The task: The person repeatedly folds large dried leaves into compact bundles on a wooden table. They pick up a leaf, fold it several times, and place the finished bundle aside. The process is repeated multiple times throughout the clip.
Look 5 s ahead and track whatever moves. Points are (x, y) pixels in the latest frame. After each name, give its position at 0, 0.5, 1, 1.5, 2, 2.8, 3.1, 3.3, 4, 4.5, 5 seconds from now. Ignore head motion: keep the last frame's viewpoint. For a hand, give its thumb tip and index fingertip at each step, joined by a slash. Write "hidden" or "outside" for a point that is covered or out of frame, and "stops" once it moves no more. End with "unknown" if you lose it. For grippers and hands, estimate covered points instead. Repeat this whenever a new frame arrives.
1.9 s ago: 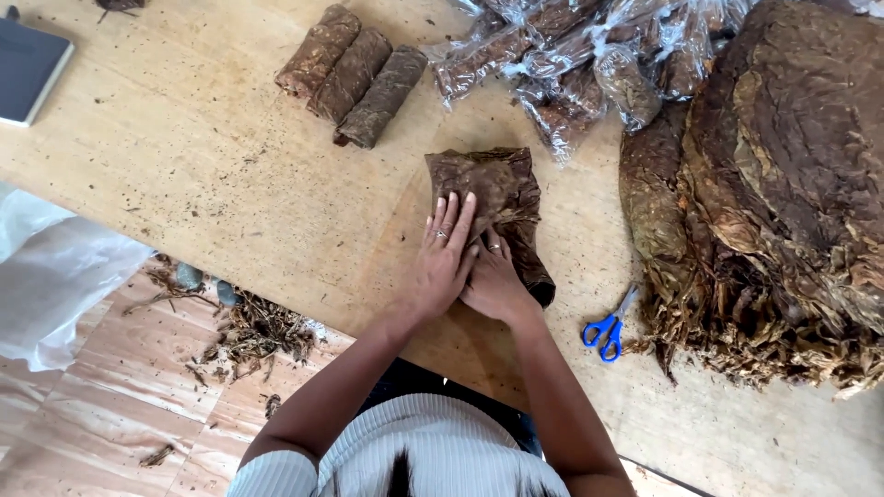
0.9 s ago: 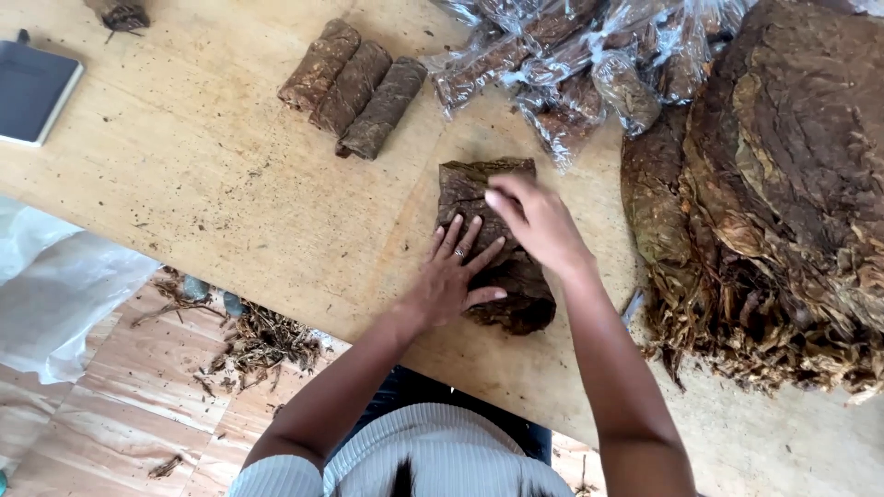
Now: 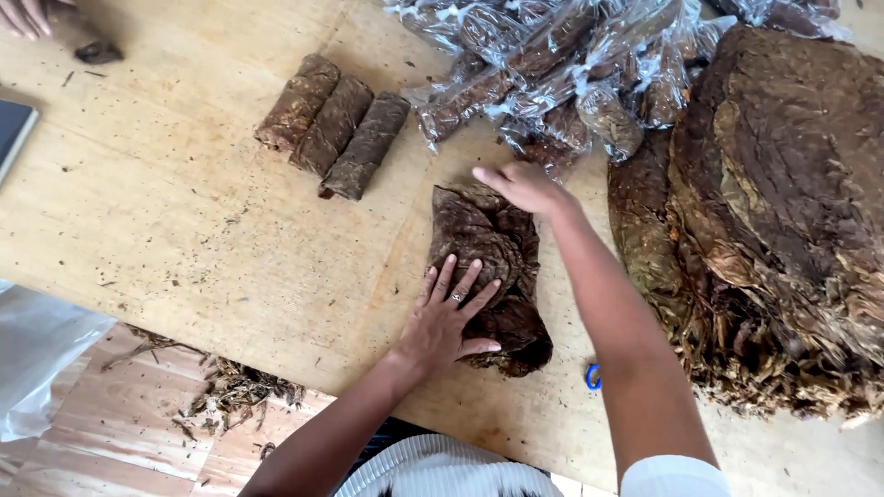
dried tobacco leaf: (490, 276) (490, 274) (490, 276) (491, 282) (495, 256) (489, 253) (489, 250) (488, 248) (483, 234) (472, 209) (480, 220)
left hand: (503, 354)/(499, 282) (505, 351)/(503, 287) (494, 312)/(500, 290) (490, 312)/(500, 294) (476, 274)/(466, 260) (458, 256)/(463, 253) (467, 281)/(463, 268) (461, 278)/(463, 261) (468, 227)/(454, 225) (437, 185)/(419, 177) (498, 214)/(488, 206)
right hand: (470, 180)/(477, 184) (494, 188)/(520, 187) (543, 296)/(518, 256) (532, 349)/(503, 335) (530, 258)/(533, 259) (521, 278)/(521, 259) (519, 296)/(518, 263) (523, 278)/(522, 272) (502, 260)/(512, 239) (504, 205)/(505, 202) (516, 226)/(515, 238)

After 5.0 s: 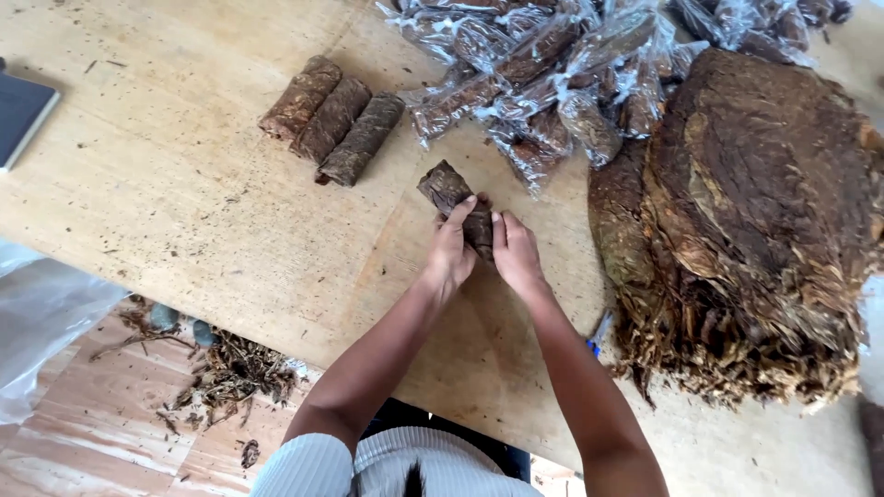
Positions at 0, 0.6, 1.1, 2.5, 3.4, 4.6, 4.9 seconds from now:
dried tobacco leaf: (463, 207) (554, 262) (551, 273) (847, 436) hidden (861, 455) (861, 455)
dried tobacco leaf: (757, 166) (757, 166) (757, 166) (757, 166) (757, 166) (739, 186) (668, 204)
left hand: (479, 199)/(471, 194) (550, 225)/(550, 213) (545, 228)/(542, 228) (554, 354)/(567, 354) (555, 365)/(563, 368) (557, 367)/(573, 364) (583, 347)/(592, 338)
right hand: (497, 213)/(496, 227) (527, 277)/(504, 276) (525, 298)/(508, 300) (870, 461)/outside (866, 336)/(849, 336) (742, 338)/(724, 320) (612, 324)/(590, 284)

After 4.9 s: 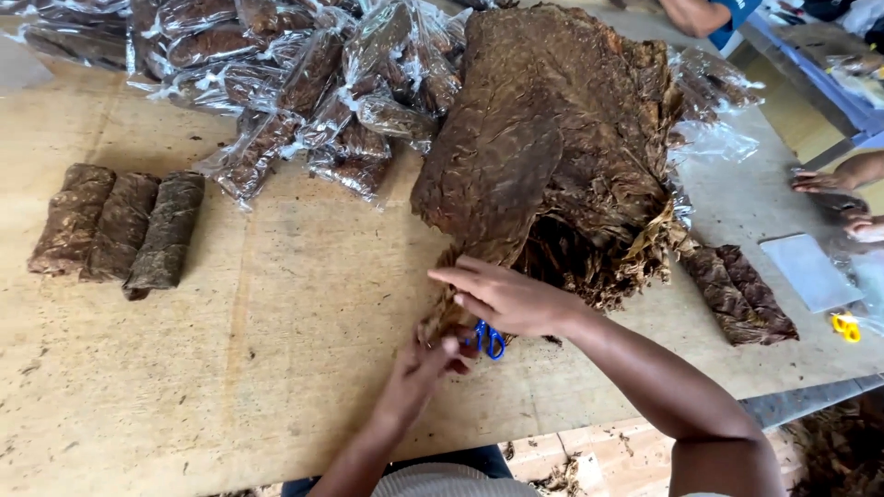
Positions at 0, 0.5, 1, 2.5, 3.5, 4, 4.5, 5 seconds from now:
dried tobacco leaf: (490, 166) (447, 156) (328, 191) (344, 286) (374, 280) (376, 291) (386, 295) (387, 298)
left hand: (448, 339)/(462, 322) (404, 347)/(424, 317) (203, 381)/(247, 305) (297, 317)/(293, 320) (395, 330)/(353, 269) (399, 308)/(362, 268) (414, 333)/(376, 281) (410, 337)/(378, 279)
right hand: (469, 302)/(436, 275) (418, 213)/(411, 205) (490, 175)/(484, 181) (312, 342)/(302, 287) (348, 351)/(345, 325) (391, 326)/(372, 323) (320, 254)/(311, 233) (297, 248)/(299, 240)

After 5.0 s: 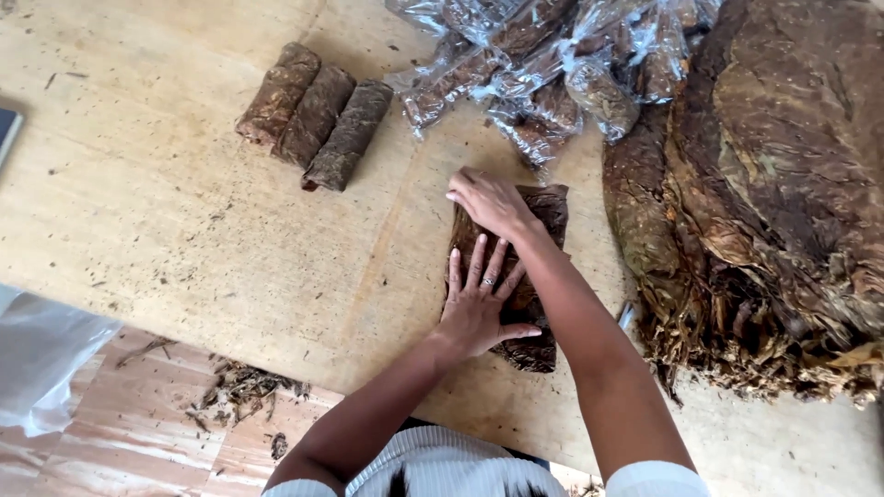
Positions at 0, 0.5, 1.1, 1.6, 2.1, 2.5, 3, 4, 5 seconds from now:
dried tobacco leaf: (508, 273) (508, 270) (511, 274) (507, 275) (508, 275) (510, 264) (515, 250) (504, 252) (499, 226)
left hand: (540, 336)/(526, 262) (539, 330)/(529, 259) (505, 291)/(528, 266) (509, 298)/(528, 263) (513, 301)/(530, 266) (525, 300)/(532, 266) (494, 274)/(496, 252) (466, 283)/(482, 254) (474, 210)/(461, 199)
right hand: (452, 196)/(456, 188) (526, 230)/(527, 217) (568, 322)/(552, 296) (539, 255)/(550, 251) (563, 296)/(556, 278) (545, 325)/(536, 316) (555, 255)/(557, 274) (546, 278)/(543, 257) (532, 240)/(533, 228)

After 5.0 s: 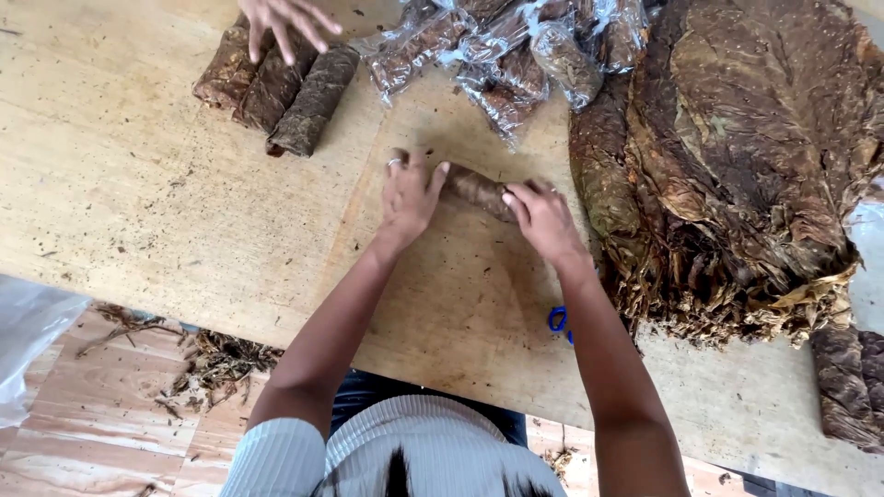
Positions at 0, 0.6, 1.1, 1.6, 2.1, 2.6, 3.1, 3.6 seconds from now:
dried tobacco leaf: (840, 384) (840, 384) (840, 384) (840, 384) (840, 384) (880, 363) outside outside
dried tobacco leaf: (472, 188) (483, 197) (582, 313) (874, 425) (817, 366) (823, 354) (857, 349) (857, 316)
dark rolled leaf bundle: (876, 380) (876, 380) (876, 380) (876, 380) (876, 380) outside outside outside
left hand: (448, 170)/(435, 161) (515, 192)/(478, 192) (577, 272)/(568, 249) (636, 320)/(641, 281) (582, 318)/(590, 287) (570, 320)/(584, 290) (575, 323)/(587, 305) (706, 460)/(727, 470)
right hand: (505, 202)/(505, 190) (521, 210)/(518, 213) (628, 330)/(609, 326) outside/(867, 462) (843, 393)/(845, 396) (794, 346)/(848, 338) (837, 353)/(867, 340) (876, 292)/(870, 282)

